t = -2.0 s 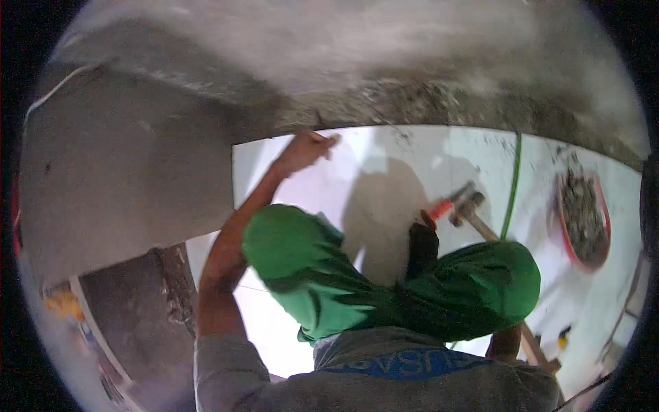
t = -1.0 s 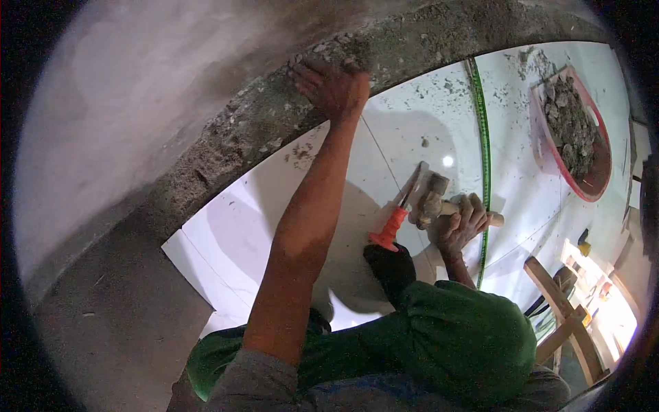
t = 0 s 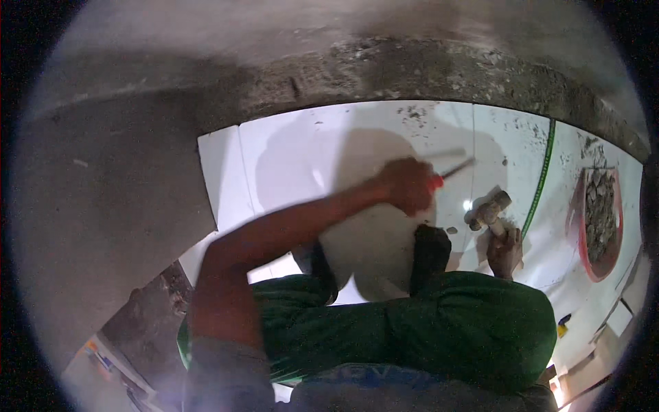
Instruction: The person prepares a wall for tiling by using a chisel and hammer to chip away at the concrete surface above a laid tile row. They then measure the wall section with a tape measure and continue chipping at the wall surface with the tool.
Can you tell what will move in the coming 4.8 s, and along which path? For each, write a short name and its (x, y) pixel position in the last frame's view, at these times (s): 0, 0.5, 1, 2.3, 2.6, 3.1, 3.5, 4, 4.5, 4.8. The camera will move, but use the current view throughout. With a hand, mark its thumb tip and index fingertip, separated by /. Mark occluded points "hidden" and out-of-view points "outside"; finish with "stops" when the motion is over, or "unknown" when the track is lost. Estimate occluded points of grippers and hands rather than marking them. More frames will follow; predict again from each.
chisel with orange grip: (437, 180) (285, 110) (311, 92) (315, 91) (320, 90) (320, 88) (318, 86) (320, 81) (319, 78) (328, 71)
hammer with wooden handle: (496, 226) (461, 198) (374, 198) (344, 219) (350, 199) (357, 218) (360, 181) (348, 151) (345, 224) (361, 143)
left hand: (426, 203)/(423, 188) (298, 107)/(303, 116) (317, 89)/(326, 96) (323, 79)/(326, 89) (328, 78)/(331, 88) (325, 77)/(332, 89) (326, 77)/(329, 85) (324, 62)/(326, 72) (328, 65)/(330, 72) (336, 58)/(341, 65)
right hand: (496, 236)/(506, 226) (475, 212)/(486, 202) (398, 208)/(399, 187) (374, 207)/(364, 185) (374, 206)/(368, 183) (366, 203)/(357, 182) (372, 172)/(365, 151) (374, 166)/(372, 139) (368, 209)/(348, 185) (380, 155)/(385, 138)

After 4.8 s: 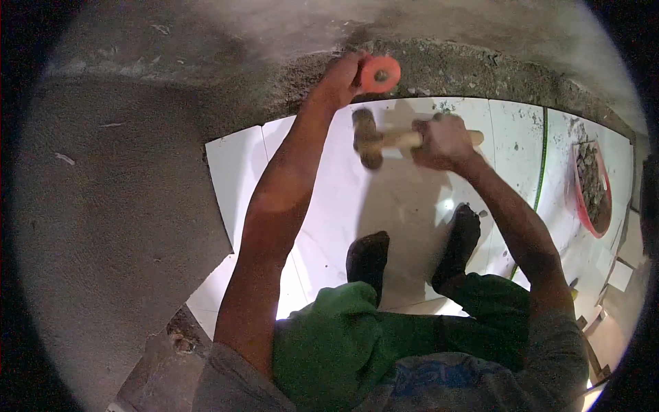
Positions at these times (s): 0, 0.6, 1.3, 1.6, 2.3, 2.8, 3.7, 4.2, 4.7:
chisel with orange grip: (369, 68) (337, 91) (342, 87) (343, 89) (348, 88) (342, 86) (341, 86) (324, 92) (329, 91)
hammer with wooden handle: (401, 139) (383, 203) (381, 142) (392, 147) (399, 170) (387, 151) (394, 185) (374, 219) (386, 235)
left hand: (370, 57)/(372, 64) (340, 85)/(346, 96) (348, 89)/(352, 103) (346, 82)/(348, 91) (347, 76)/(353, 90) (346, 80)/(350, 85) (343, 82)/(347, 82) (327, 87)/(333, 93) (336, 95)/(336, 92)
right hand: (422, 149)/(424, 133) (407, 195)/(405, 179) (401, 165)/(401, 148) (409, 162)/(405, 144) (421, 166)/(417, 149) (414, 157)/(412, 139) (418, 185)/(416, 171) (394, 204)/(387, 187) (394, 215)/(381, 193)

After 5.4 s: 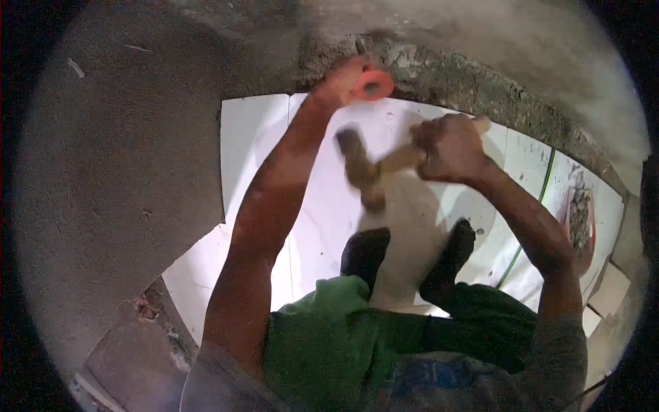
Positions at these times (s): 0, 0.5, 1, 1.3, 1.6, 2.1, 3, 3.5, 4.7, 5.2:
chisel with orange grip: (368, 72) (362, 66) (367, 70) (330, 77) (329, 79) (338, 76) (334, 71) (340, 71) (349, 57) (333, 83)
hammer with wooden handle: (399, 160) (409, 220) (412, 111) (390, 171) (366, 225) (385, 192) (369, 137) (375, 204) (401, 166) (428, 193)
left hand: (382, 65)/(375, 73) (365, 60)/(368, 66) (372, 62)/(372, 70) (332, 71)/(339, 78) (331, 68)/(336, 78) (337, 60)/(346, 74) (341, 71)/(336, 73) (335, 58)/(338, 66) (349, 62)/(344, 51) (339, 82)/(340, 87)
right hand: (426, 169)/(419, 142) (421, 188)/(407, 163) (428, 127)/(425, 109) (411, 173)/(413, 159) (390, 207)/(380, 193) (401, 165)/(398, 148) (399, 151)/(396, 129) (398, 180)/(383, 163) (426, 170)/(427, 162) (452, 197)/(453, 187)

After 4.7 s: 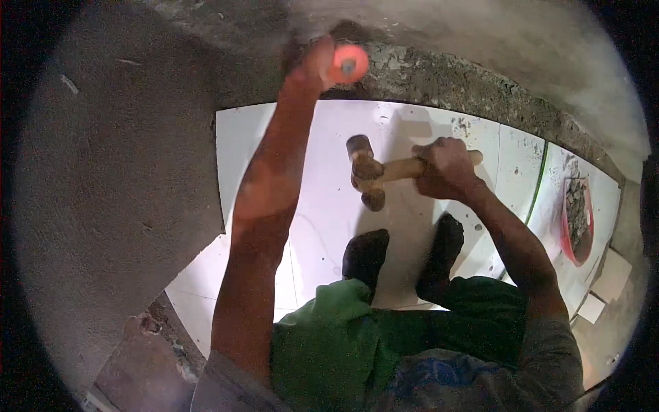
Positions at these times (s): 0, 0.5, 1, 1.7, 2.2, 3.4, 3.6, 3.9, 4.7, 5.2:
chisel with orange grip: (347, 63) (333, 90) (386, 187) stops
hammer with wooden handle: (402, 169) (427, 194) (472, 205) (453, 206) (456, 199) stops
handful of pale concrete chunks: hidden hidden hidden (355, 64) (349, 56) (368, 70) (365, 68) (350, 71) (320, 61) (392, 55)
handful of concrete rubble: hidden hidden hidden (381, 68) (381, 68) (380, 87) (374, 87) (378, 86) (391, 82) (398, 80)
left hand: (348, 69)/(342, 58) (339, 88)/(339, 92) (380, 179)/(373, 174) (345, 59)/(312, 45) (360, 64)/(330, 48) (383, 80)/(372, 49) (380, 77)/(368, 51) (366, 77)/(352, 62) (316, 41)/(324, 49) (387, 35)/(390, 42)
right hand: (424, 172)/(426, 164) (451, 197)/(451, 187) (487, 212)/(488, 201) (465, 214)/(466, 201) (427, 142)/(425, 108) (382, 90)/(383, 57) (378, 84)/(377, 54) (390, 84)/(390, 68) (359, 77)/(366, 67) (411, 67)/(409, 65)

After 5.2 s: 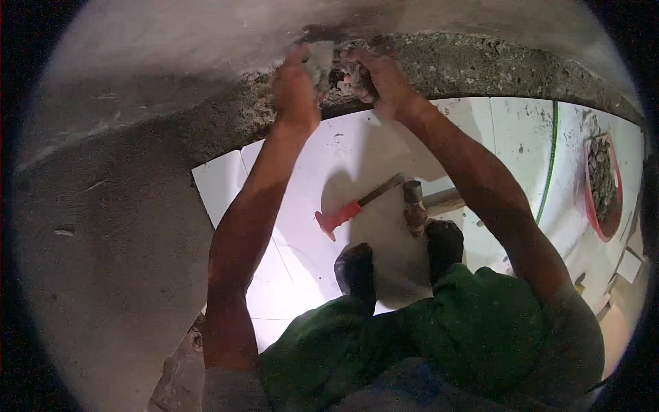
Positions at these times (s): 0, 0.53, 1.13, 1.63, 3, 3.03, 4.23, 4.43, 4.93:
handful of pale concrete chunks: (319, 64) (282, 100) (304, 302) hidden hidden hidden hidden hidden hidden
handful of concrete rubble: (355, 75) (386, 52) (314, 275) hidden hidden hidden hidden hidden hidden
left hand: (300, 47)/(313, 50) (247, 110)/(275, 107) (292, 305)/(298, 299) (201, 327)/(204, 319) (252, 255)/(233, 257) (252, 254)/(234, 256) (251, 248)/(232, 251) (260, 236)/(230, 243) (268, 243)/(237, 241)
right hand: (347, 68)/(348, 64) (316, 68)/(321, 69) (279, 309)/(288, 305) (219, 312)/(231, 306) (345, 80)/(346, 57) (341, 81)/(343, 57) (584, 133)/(585, 127) (571, 119)/(583, 111) (416, 66)/(425, 45)

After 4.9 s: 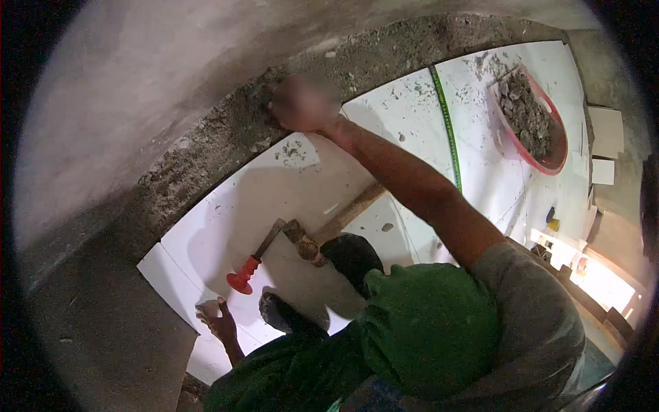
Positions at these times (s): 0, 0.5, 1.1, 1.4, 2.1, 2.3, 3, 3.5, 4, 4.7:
left hand: (224, 300)/(199, 305) (224, 297)/(196, 302) (225, 298)/(195, 303) (225, 293)/(195, 298) (224, 296)/(199, 296) (220, 297)/(195, 298) (219, 295)/(196, 292) stops
right hand: (278, 101)/(282, 76) (333, 77)/(334, 66) (261, 125)/(260, 114) (274, 126)/(275, 119) (313, 83)/(313, 73) (367, 69)/(370, 65) (380, 101)/(383, 89) (348, 93)/(346, 88) (281, 115)/(275, 106) (305, 139)/(308, 131)

